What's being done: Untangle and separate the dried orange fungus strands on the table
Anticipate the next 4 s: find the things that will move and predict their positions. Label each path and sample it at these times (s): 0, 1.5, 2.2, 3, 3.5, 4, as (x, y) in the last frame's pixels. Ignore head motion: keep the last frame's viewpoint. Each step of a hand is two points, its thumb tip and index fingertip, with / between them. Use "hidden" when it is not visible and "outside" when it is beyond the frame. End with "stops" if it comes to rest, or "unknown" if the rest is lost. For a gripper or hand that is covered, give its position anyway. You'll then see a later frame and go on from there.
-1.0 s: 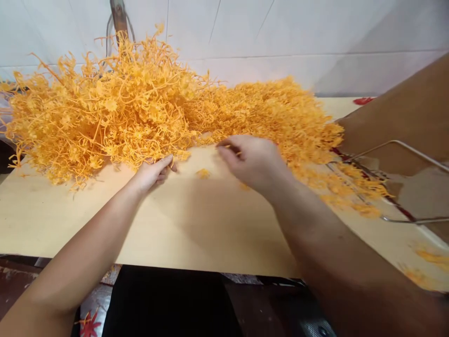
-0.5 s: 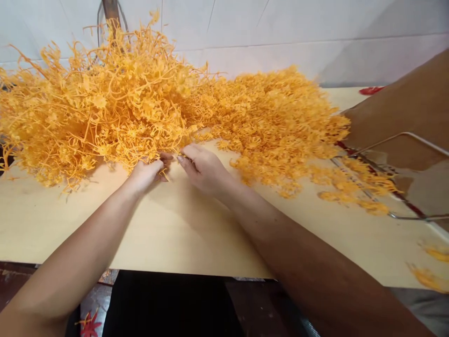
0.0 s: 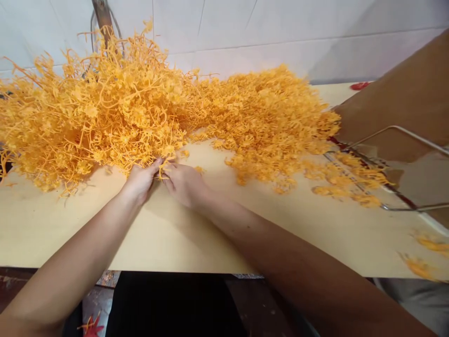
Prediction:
orange branching sprig: (161, 171) (160, 178) (156, 171) (149, 175) (150, 173) (147, 176)
left hand: (169, 158)/(165, 158) (169, 159)/(162, 160) (154, 157)/(158, 162) (156, 167)/(158, 170) (158, 158)/(159, 158) (156, 160)/(149, 158)
right hand: (161, 176)/(161, 177) (164, 176)/(175, 184) (169, 178)/(170, 186) (169, 167)/(169, 161) (171, 172)/(169, 172) (156, 186)/(152, 184)

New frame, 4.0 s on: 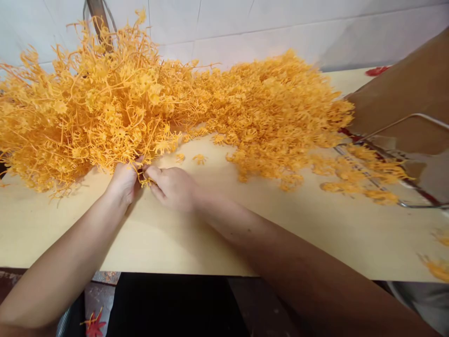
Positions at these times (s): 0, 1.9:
orange branching sprig: (143, 175) (138, 167)
right hand: (153, 185)/(149, 183) (172, 160)/(176, 165)

